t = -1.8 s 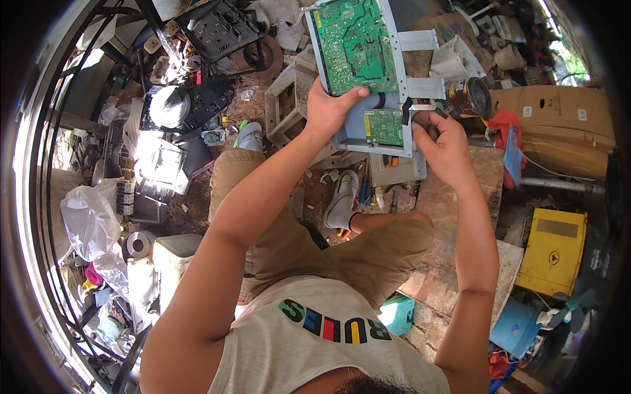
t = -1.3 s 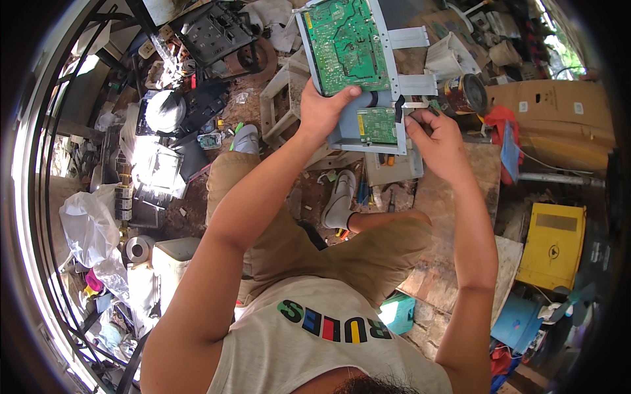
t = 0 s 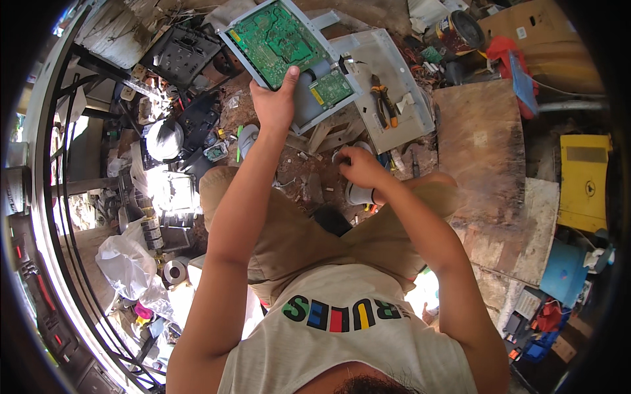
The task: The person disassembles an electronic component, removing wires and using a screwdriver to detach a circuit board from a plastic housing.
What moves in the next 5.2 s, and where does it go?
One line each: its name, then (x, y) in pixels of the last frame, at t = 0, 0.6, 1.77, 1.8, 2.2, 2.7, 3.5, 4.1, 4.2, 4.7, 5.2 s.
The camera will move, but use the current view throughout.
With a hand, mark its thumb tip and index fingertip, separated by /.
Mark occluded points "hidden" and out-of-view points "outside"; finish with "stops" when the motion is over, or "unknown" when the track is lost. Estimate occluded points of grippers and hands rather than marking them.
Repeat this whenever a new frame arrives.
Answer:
grey metal chassis with large green circuit board: (289, 61) (305, 69) (289, 98) (290, 97) (301, 96) (309, 93) stops
small green circuit board: (331, 90) (338, 104) (307, 124) (309, 125) (329, 117) (334, 113) (339, 108) stops
orange-handled screwdriver: hidden hidden hidden hidden (456, 135) (358, 119) (365, 115) (364, 108) (363, 109) (348, 104) (347, 110)
left hand: (294, 68)/(270, 72) (320, 91)/(291, 76) (293, 107)/(275, 101) (293, 106)/(275, 102) (306, 108)/(282, 110) (325, 126)/(302, 122) (331, 120)/(304, 121) (333, 118)/(306, 120) (333, 119)/(306, 121) (317, 111)/(290, 119) (331, 112)/(318, 104)
right hand: (342, 165)/(338, 162) (400, 126)/(403, 112) (372, 211)/(376, 213) (376, 212)/(380, 213) (459, 143)/(455, 126) (358, 120)/(363, 119) (367, 118)/(368, 108) (363, 105)/(372, 114) (365, 113)/(371, 117) (346, 102)/(344, 94) (349, 111)/(343, 100)

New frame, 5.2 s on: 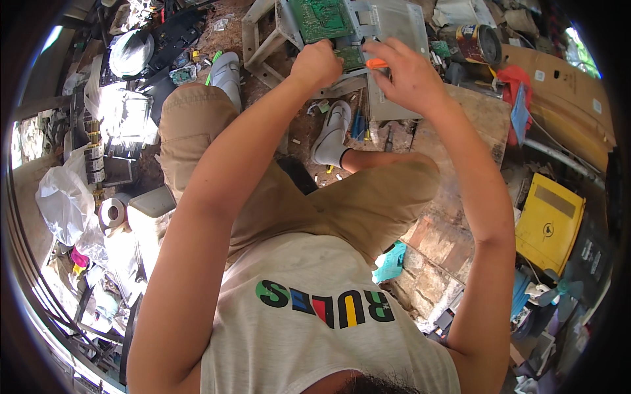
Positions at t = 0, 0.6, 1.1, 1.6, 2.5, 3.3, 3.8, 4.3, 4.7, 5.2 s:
grey metal chassis with large green circuit board: (327, 33) (328, 33) (326, 31) (324, 31) (325, 32) (321, 30) (314, 20) stops
orange-handled screwdriver: (373, 64) (375, 65) (375, 65) (377, 69) (376, 66) (379, 69) (431, 102) (434, 93) stops
left hand: (340, 61)/(327, 47) (335, 66)/(347, 56) (335, 68)/(349, 65) (335, 69)/(348, 64) (335, 69)/(347, 64) (334, 69)/(347, 66) (332, 67)/(335, 63) (323, 59)/(331, 60) stops
right hand: (375, 66)/(373, 52) (374, 67)/(372, 42) (375, 67)/(371, 39) (392, 75)/(386, 48) (377, 69)/(378, 47) (386, 75)/(381, 58) (439, 111)/(436, 103) (441, 102)/(436, 93) stops

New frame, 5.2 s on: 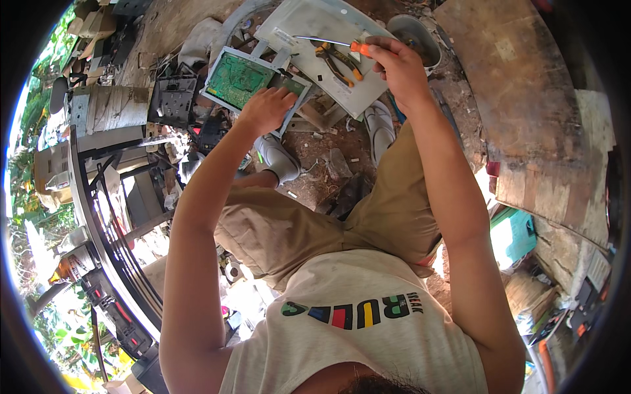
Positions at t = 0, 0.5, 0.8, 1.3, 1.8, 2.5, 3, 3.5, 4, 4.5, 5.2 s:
small green circuit board: (293, 89) (294, 88) (292, 90) (293, 88) (289, 94) (296, 91) (292, 91) (302, 87) (279, 88) (279, 65) (265, 69)
orange-handled screwdriver: (358, 47) (357, 48) (358, 47) (356, 48) (354, 52) (312, 82) (313, 74) (322, 67) (322, 65) (320, 55) (287, 38)
left hand: (283, 107)/(290, 101) (285, 105)/(288, 100) (284, 109)/(287, 100) (285, 108)/(286, 100) (277, 102)/(267, 88) (288, 93)/(280, 89) (278, 108)/(281, 97) (293, 93)/(293, 109) (264, 96)/(271, 98) (259, 68)/(267, 68) (266, 77)/(242, 59)
right hand: (370, 48)/(364, 43) (369, 48)/(364, 44) (370, 48)/(366, 45) (369, 48)/(362, 42) (365, 50)/(359, 46) (306, 88)/(322, 89) (307, 80)/(321, 79) (314, 77)/(323, 78) (314, 77)/(324, 78) (308, 67)/(319, 59) (281, 56)/(280, 48)

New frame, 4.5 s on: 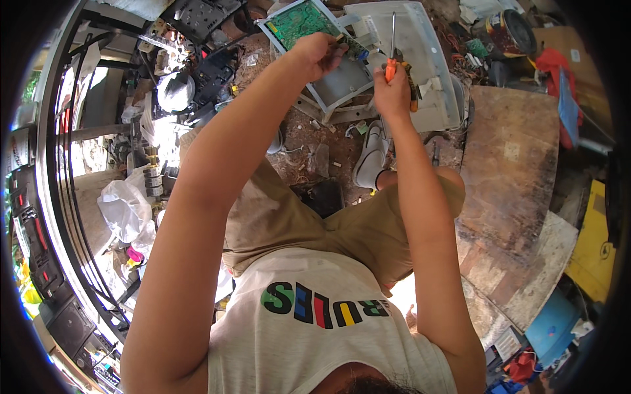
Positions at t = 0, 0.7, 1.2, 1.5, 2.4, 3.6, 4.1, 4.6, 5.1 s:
grey metal chassis with large green circuit board: (315, 47) (315, 47) (315, 47) (315, 47) (315, 47) (315, 47) (315, 47) (320, 47) (344, 47)
small green circuit board: (353, 48) (339, 42) (334, 54) (333, 54) (338, 56) (313, 44) (304, 59) (307, 50) (293, 37)
orange-handled screwdriver: (391, 67) (378, 33) (425, 56) (372, 93) (361, 62) (356, 61) (347, 62) (322, 59) (356, 38)
left hand: (333, 38)/(339, 43) (338, 51)/(330, 19) (335, 58)/(332, 47) (334, 55)/(329, 46) (342, 63)/(340, 52) (324, 36)/(324, 35) (303, 48)/(315, 42) (296, 22)/(320, 38) (276, 7)/(305, 26)
right hand: (375, 69)/(387, 69) (360, 43)/(363, 35) (417, 42)/(411, 47) (366, 70)/(363, 71) (348, 60)/(351, 63) (343, 57)/(348, 63) (336, 62)/(336, 58) (315, 62)/(320, 62) (341, 41)/(345, 45)

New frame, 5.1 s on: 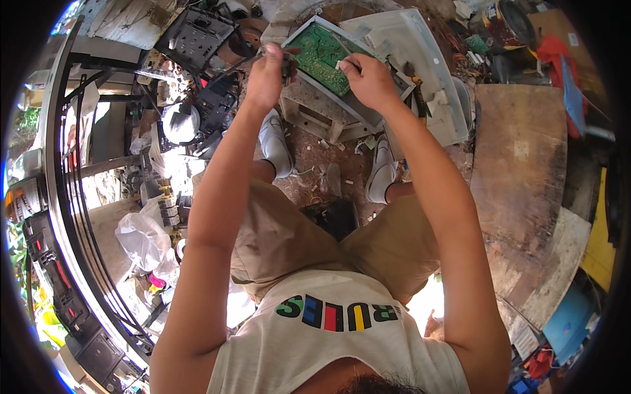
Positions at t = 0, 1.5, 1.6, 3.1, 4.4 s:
grey metal chassis with large green circuit board: (341, 71) (320, 86) (320, 87) (327, 87) (326, 88)
orange-handled screwdriver: (353, 59) (502, 189) (504, 186) (385, 84) (378, 90)
left hand: (265, 40)/(298, 52) (303, 116)/(294, 110) (302, 116)/(293, 111) (329, 112)/(310, 110) (325, 110)/(316, 115)
right hand: (338, 65)/(342, 67) (502, 180)/(504, 165) (504, 178)/(506, 162) (381, 84)/(385, 81) (387, 96)/(388, 92)

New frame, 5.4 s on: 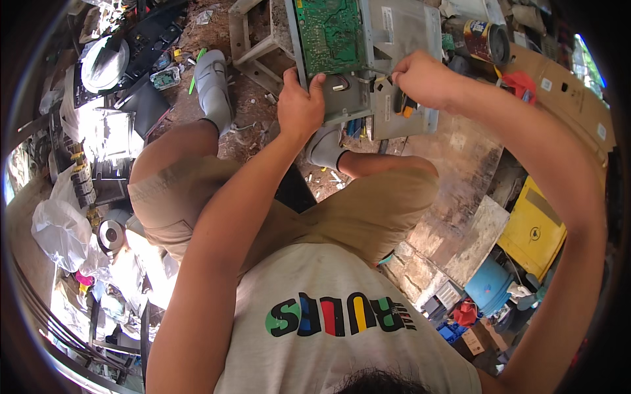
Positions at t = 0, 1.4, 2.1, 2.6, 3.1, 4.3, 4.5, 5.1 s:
grey metal chassis with large green circuit board: (331, 53) (333, 51) (327, 36) stops
orange-handled screwdriver: (392, 76) (401, 66) (399, 75) (400, 67) (406, 75) (417, 83) (415, 82) (412, 79)
left hand: (321, 73)/(298, 72) (321, 71)/(288, 56) (348, 69)/(357, 51) (348, 67)/(356, 53) stops
right hand: (393, 76)/(393, 82) (405, 68)/(410, 58) (399, 74)/(402, 64) (400, 77)/(407, 54) (405, 75)/(408, 53) (424, 89)/(431, 76) (421, 87)/(428, 73) (418, 84)/(425, 69)

